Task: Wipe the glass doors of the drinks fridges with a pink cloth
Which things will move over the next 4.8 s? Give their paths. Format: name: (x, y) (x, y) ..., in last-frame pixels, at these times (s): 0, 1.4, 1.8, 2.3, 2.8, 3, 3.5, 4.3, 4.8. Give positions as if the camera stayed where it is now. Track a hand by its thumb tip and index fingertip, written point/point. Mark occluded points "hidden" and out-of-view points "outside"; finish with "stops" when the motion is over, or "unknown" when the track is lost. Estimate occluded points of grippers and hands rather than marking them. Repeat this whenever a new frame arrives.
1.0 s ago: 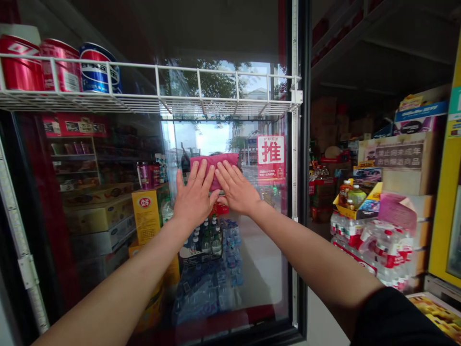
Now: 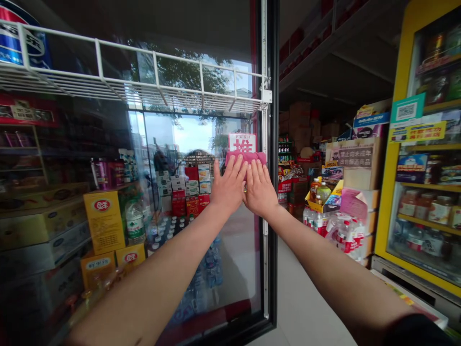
pink cloth: (246, 161) (192, 188) (129, 197) (57, 207) outside outside (26, 240) (182, 217) (144, 224)
left hand: (245, 181)/(248, 163) (181, 211)/(187, 190) (116, 223)/(122, 198) (38, 241)/(42, 211) outside outside (19, 271)/(20, 242) (171, 242)/(177, 219) (130, 248)/(136, 223)
right hand: (242, 187)/(247, 165) (184, 222)/(186, 194) (119, 235)/(119, 203) (40, 258)/(38, 218) outside outside (30, 289)/(18, 251) (175, 250)/(176, 225) (133, 263)/(136, 232)

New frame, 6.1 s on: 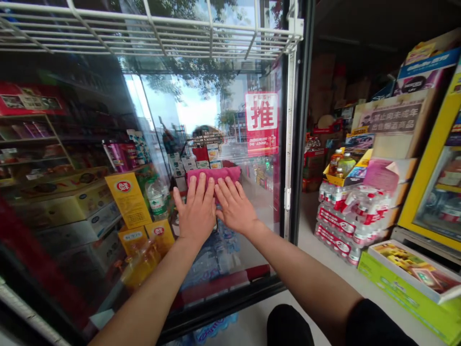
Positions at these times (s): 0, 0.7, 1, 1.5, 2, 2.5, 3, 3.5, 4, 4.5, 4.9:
pink cloth: (214, 179) (265, 145) (266, 167) (266, 186) (266, 143) (267, 176) (210, 174) (259, 155) (194, 165) (228, 162) (267, 153)
left hand: (213, 200)/(213, 177) (264, 162)/(269, 144) (265, 185)/(270, 169) (260, 203)/(270, 188) (261, 164)/(268, 144) (260, 197)/(266, 178) (188, 203)/(179, 175) (169, 211)/(149, 183) (176, 202)/(159, 174) (191, 197)/(178, 170) (170, 213)/(155, 187)
right hand: (215, 210)/(213, 186) (258, 173)/(268, 147) (258, 197)/(267, 172) (257, 210)/(267, 188) (261, 170)/(267, 146) (267, 186)/(270, 170) (192, 199)/(189, 174) (254, 159)/(254, 143) (178, 182)/(172, 156) (217, 181)/(211, 156) (253, 166)/(258, 140)

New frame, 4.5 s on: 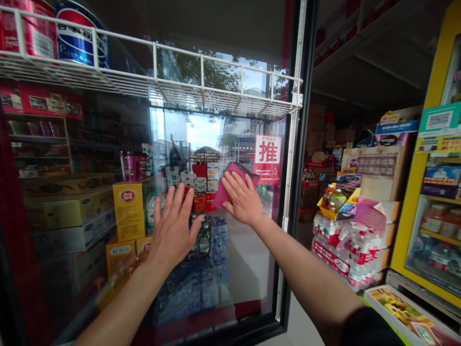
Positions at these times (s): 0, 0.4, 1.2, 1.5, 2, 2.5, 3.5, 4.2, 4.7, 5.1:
pink cloth: (236, 186) (270, 183) (201, 172) (155, 173) (58, 185) (27, 200) (101, 237) (191, 225) (238, 222) (214, 228)
left hand: (200, 215)/(193, 189) (178, 228)/(170, 202) (116, 260)/(102, 231) (87, 269)/(66, 239) (32, 277)/(3, 244) outside (75, 284)/(48, 255) (155, 261)/(140, 235) (169, 261)/(155, 234) (164, 263)/(148, 236)
right hand: (223, 202)/(221, 179) (257, 192)/(263, 170) (186, 189)/(184, 163) (137, 196)/(130, 167) (27, 213)/(8, 180) outside (77, 271)/(57, 249) (177, 253)/(166, 230) (224, 243)/(220, 223) (200, 251)/(193, 230)

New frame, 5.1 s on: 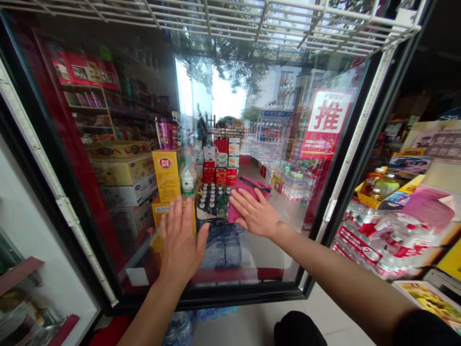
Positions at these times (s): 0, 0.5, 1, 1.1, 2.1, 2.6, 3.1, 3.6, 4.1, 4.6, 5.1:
pink cloth: (249, 199) (187, 202) (249, 195) (261, 192) (297, 221) (313, 169) (321, 145) (282, 133) (215, 130) (148, 133) (90, 140)
left hand: (205, 224)/(190, 199) (191, 226)/(172, 199) (226, 223)/(212, 196) (233, 222)/(221, 196) (251, 229)/(244, 203) (256, 216)/(251, 189) (275, 183)/(275, 154) (236, 178)/(229, 149) (186, 182)/(172, 153) (143, 187)/(123, 158) (104, 196)/(73, 165)
right hand: (234, 219)/(229, 198) (185, 219)/(168, 207) (237, 214)/(230, 192) (247, 210)/(245, 187) (280, 224)/(302, 211) (291, 173)/(316, 154) (298, 155)/(318, 125) (262, 152)/(270, 118) (200, 153)/(194, 119) (135, 158)/(117, 125) (81, 165)/(49, 140)

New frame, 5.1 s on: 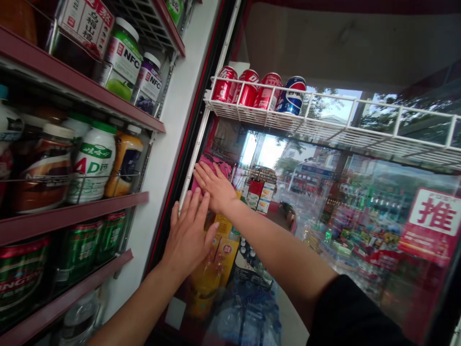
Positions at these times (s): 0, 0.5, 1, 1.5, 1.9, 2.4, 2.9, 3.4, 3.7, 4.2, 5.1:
pink cloth: (212, 176) (226, 181) (282, 202) (343, 220) (400, 238) (422, 251) (416, 273) (409, 298) (408, 310) (401, 330) (315, 254)
left hand: (214, 221)/(208, 194) (221, 225)/(215, 197) (261, 241)/(258, 209) (301, 257)/(296, 224) (318, 265)/(311, 231) (322, 272)/(317, 237) (326, 278)/(321, 241) unknown
right hand: (201, 191)/(194, 171) (210, 196)/(207, 173) (263, 219)/(266, 190) (318, 233)/(327, 205) (364, 238)/(390, 217) (399, 239)/(443, 236) (393, 260)/(438, 261) (383, 282)/(436, 288) (380, 293)/(433, 301) (370, 315)/(417, 319) (288, 262)/(303, 239)

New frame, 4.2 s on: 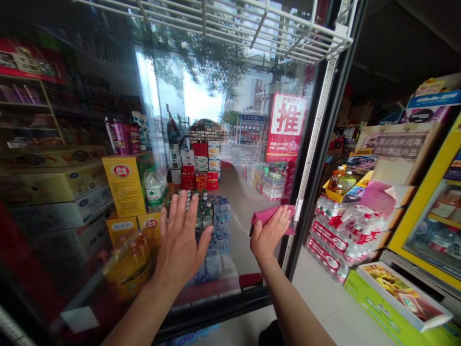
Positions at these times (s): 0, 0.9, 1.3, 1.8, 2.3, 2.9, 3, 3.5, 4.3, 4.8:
pink cloth: (273, 220) (206, 197) (152, 197) (67, 203) (18, 213) (7, 203) (11, 212) outside (79, 141) (177, 135)
left hand: (208, 226)/(197, 196) (147, 250)/(122, 221) (92, 260)/(56, 233) (17, 287)/outside outside outside outside outside (43, 248)/outside (129, 227)/(83, 189)
right hand: (258, 220)/(281, 208) (185, 216)/(191, 188) (129, 221)/(124, 190) (37, 236)/(12, 200) outside outside outside outside (43, 172)/(24, 117) (155, 163)/(152, 117)

